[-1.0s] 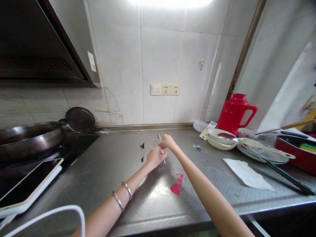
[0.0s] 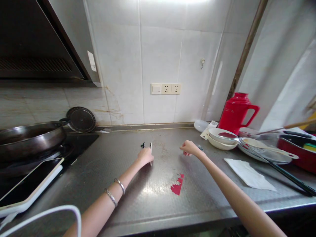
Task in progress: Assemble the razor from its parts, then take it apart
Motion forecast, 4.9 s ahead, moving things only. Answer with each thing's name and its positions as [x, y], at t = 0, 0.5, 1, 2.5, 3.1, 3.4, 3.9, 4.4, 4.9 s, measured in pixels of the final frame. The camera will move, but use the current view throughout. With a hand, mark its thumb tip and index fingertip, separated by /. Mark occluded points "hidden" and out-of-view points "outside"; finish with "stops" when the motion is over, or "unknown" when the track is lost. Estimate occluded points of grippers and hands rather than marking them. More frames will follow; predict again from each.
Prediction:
clear case with razor cartridge: [200, 147] [200, 147] [197, 147] [155, 147] [158, 147] stops
left hand: [150, 158]/[149, 156] [151, 153]/[149, 157] [133, 148]/[133, 153] [131, 147]/[130, 152] [131, 147]/[131, 152] [131, 147]/[131, 152] [131, 147]/[131, 152] [126, 149]/[125, 153] [126, 149]/[125, 153]
right hand: [181, 150]/[183, 153] [199, 148]/[194, 141] [200, 150]/[196, 145] [155, 148]/[157, 150] [152, 155]/[153, 155] [152, 155]/[153, 155] [160, 144]/[163, 148] [175, 145]/[177, 149] [175, 145]/[177, 150]

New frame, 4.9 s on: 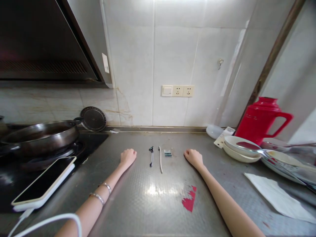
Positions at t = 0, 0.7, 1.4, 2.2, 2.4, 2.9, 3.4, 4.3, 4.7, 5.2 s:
black and silver razor handle: [152, 157] [152, 157] [152, 155] [148, 152] [148, 152] [148, 152] [149, 151] [151, 150] stops
left hand: [134, 152]/[133, 155] [142, 149]/[140, 153] [154, 148]/[152, 152] [149, 145]/[152, 151] stops
right hand: [186, 152]/[187, 157] [186, 152]/[187, 157] [186, 153]/[187, 157] [186, 152]/[187, 157] [186, 153]/[187, 157] [186, 153]/[187, 157] [186, 152]/[187, 157] [156, 145]/[154, 144] stops

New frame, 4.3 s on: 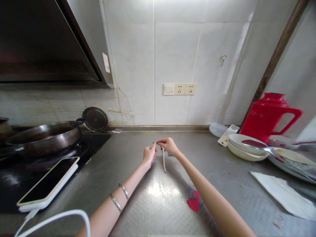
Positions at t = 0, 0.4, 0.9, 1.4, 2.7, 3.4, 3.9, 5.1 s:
black and silver razor handle: [154, 149] [155, 148] [156, 148] [155, 147] [158, 149] [159, 147] [158, 146] [161, 148]
white toothbrush: [164, 160] [164, 160] [164, 160] [164, 160] [164, 159] [169, 148] [179, 138] [178, 142]
left hand: [156, 142]/[156, 150] [156, 143]/[157, 151] [157, 142]/[158, 151] [156, 142]/[157, 150] [162, 146]/[159, 145] [163, 147]/[159, 146] [163, 148]/[159, 147] [166, 151]/[162, 149]
right hand: [159, 144]/[156, 143] [160, 144]/[157, 143] [159, 144]/[157, 143] [158, 149]/[156, 149] [163, 155]/[167, 159] [169, 150]/[171, 155] [183, 141]/[179, 139] [181, 144]/[179, 143]

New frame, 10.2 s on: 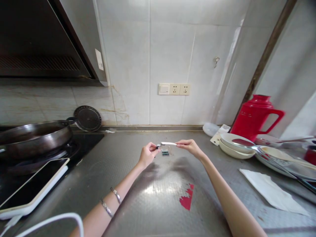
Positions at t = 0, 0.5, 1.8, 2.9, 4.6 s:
white toothbrush: [175, 144] [173, 144] [175, 144] [166, 147] [167, 158]
left hand: [161, 150]/[157, 150] [161, 151]/[157, 150] [161, 150]/[157, 149] [153, 148]/[155, 151] [157, 151]/[158, 152]
right hand: [177, 146]/[174, 145] [176, 146]/[173, 145] [178, 146]/[175, 144] [167, 151]/[164, 146] [165, 166]/[166, 156]

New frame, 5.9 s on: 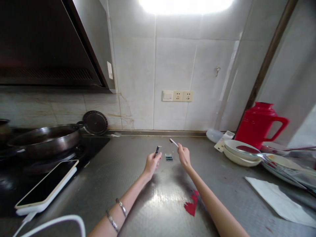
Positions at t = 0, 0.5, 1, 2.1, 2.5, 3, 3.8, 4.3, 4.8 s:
black and silver razor handle: [157, 153] [158, 153] [163, 157] [162, 157] [162, 157] [162, 157] [157, 156] stops
white toothbrush: [177, 145] [175, 151] [175, 150] [172, 150] [173, 151] [173, 152] [177, 149] [171, 153] [175, 153]
left hand: [161, 153]/[159, 159] [164, 154]/[160, 161] [171, 160]/[163, 166] [168, 156]/[163, 164] [167, 155]/[162, 164] [167, 156]/[162, 164] [163, 155]/[155, 163] [162, 156]/[156, 164] [164, 156]/[158, 164]

